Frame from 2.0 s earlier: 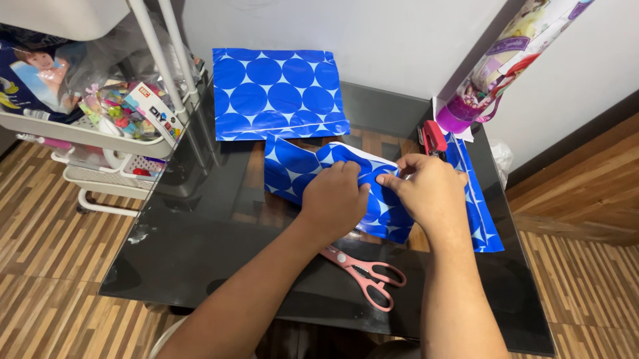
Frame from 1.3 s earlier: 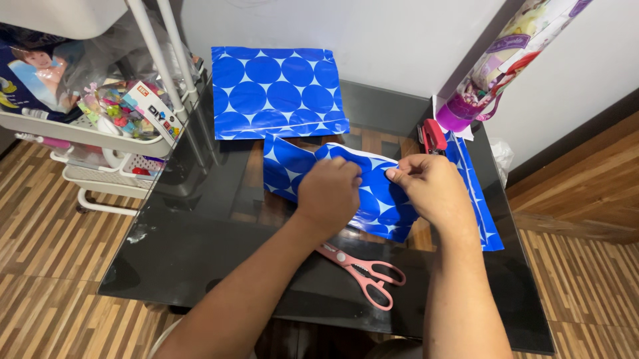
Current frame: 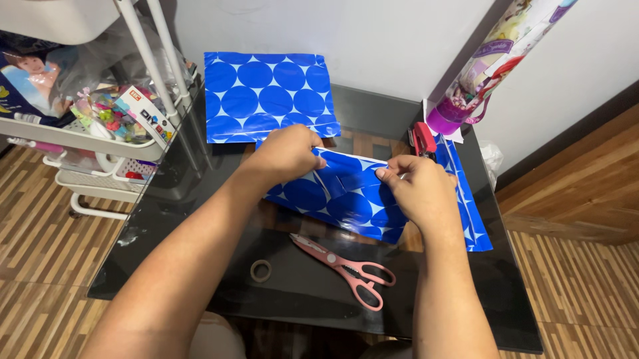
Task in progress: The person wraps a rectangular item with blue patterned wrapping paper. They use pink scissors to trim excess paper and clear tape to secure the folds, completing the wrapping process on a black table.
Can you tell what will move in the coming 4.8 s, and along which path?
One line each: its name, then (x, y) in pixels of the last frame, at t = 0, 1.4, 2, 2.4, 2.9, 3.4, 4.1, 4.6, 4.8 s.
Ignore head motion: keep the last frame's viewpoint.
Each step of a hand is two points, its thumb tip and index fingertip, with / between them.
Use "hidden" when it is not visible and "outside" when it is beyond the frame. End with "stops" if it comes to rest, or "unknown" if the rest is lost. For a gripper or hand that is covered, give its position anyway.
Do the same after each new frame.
left hand: (324, 168)/(320, 158) (336, 173)/(331, 168) (317, 157)/(312, 157) (303, 169)/(294, 164) (324, 181)/(320, 176) (273, 153)/(268, 141) (271, 158)/(260, 140) (316, 225)/(314, 223) (316, 218)/(315, 218)
right hand: (377, 171)/(389, 171) (373, 172)/(383, 173) (373, 173)/(385, 179) (374, 172)/(382, 162) (340, 164)/(344, 149) (371, 175)/(383, 162) (383, 171)/(397, 157) (365, 283)/(369, 262) (364, 281)/(367, 261)

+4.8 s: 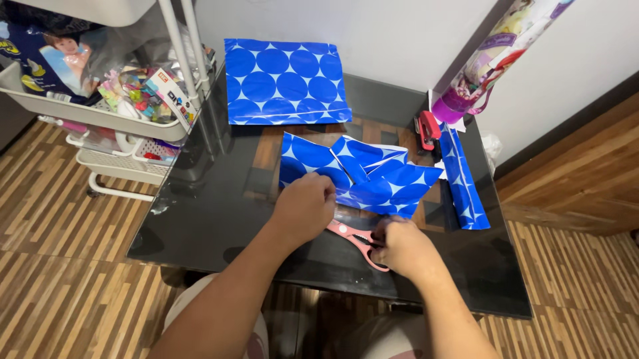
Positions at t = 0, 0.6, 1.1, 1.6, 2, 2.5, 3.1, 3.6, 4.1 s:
blue patterned partly wrapped package: (357, 177) (357, 177) (358, 177) (357, 176) (360, 177) (375, 183) (370, 178) (362, 179) (369, 185)
pink scissors: (354, 236) (369, 241) (443, 120) (429, 107) (422, 112) (425, 119) (421, 130) (415, 133) (423, 138)
left hand: (332, 196)/(330, 196) (318, 172)/(315, 171) (350, 151)/(352, 126) (353, 139)/(348, 148) (343, 142)/(343, 144) (368, 166)/(360, 163) (392, 183)/(388, 196) (367, 184)/(370, 186) (375, 188)/(342, 177)
right hand: (375, 256)/(377, 238) (396, 259)/(398, 247) (416, 175)/(452, 137) (398, 150)/(444, 124) (399, 157)/(441, 131) (404, 166)/(440, 143) (405, 176)/(428, 154) (394, 184)/(414, 166) (403, 184)/(426, 171)

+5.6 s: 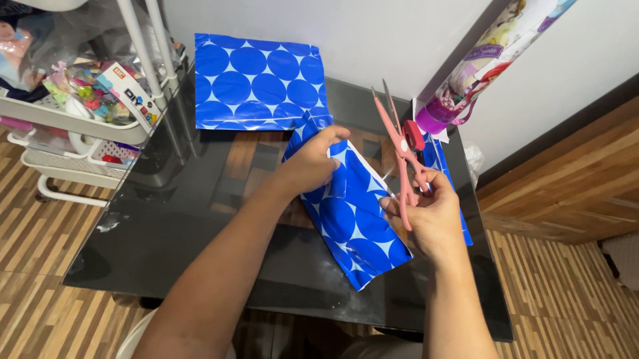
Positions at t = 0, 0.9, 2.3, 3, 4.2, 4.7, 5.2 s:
pink scissors: (404, 156) (415, 221) (418, 223) (411, 213) (391, 199) (386, 195) (380, 190)
left hand: (335, 164)/(346, 135) (346, 159)/(349, 137) (349, 160)/(349, 138) (348, 161)/(348, 141) stops
right hand: (388, 203)/(415, 185) (415, 268)/(450, 245) (423, 270)/(461, 271) (413, 257)/(455, 263) (394, 242)/(432, 243) (387, 236)/(423, 235) (380, 230)/(413, 225)

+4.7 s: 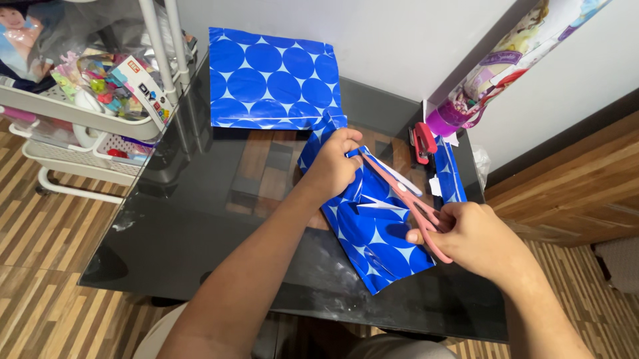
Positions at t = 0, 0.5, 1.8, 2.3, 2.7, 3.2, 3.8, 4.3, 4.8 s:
blue patterned partly wrapped package: (363, 207) (364, 208) (363, 209) (364, 206) (359, 206) (340, 200) (338, 202) stops
pink scissors: (407, 196) (402, 191) (400, 183) (419, 236) (406, 233) (403, 256) stops
left hand: (360, 159)/(361, 137) (360, 160)/(359, 136) (362, 161)/(356, 134) (348, 158)/(358, 134) (340, 159)/(349, 132) (318, 154)/(319, 130) (326, 190)/(331, 156) (325, 190)/(340, 167) (327, 184)/(338, 157)
right hand: (407, 238)/(441, 238) (400, 232)/(431, 226) (404, 223)/(426, 219) (418, 259)/(427, 253) (402, 249)/(415, 233) (378, 204)/(388, 202) (370, 192)/(385, 182) (350, 198)/(371, 181) (359, 193)/(373, 192)

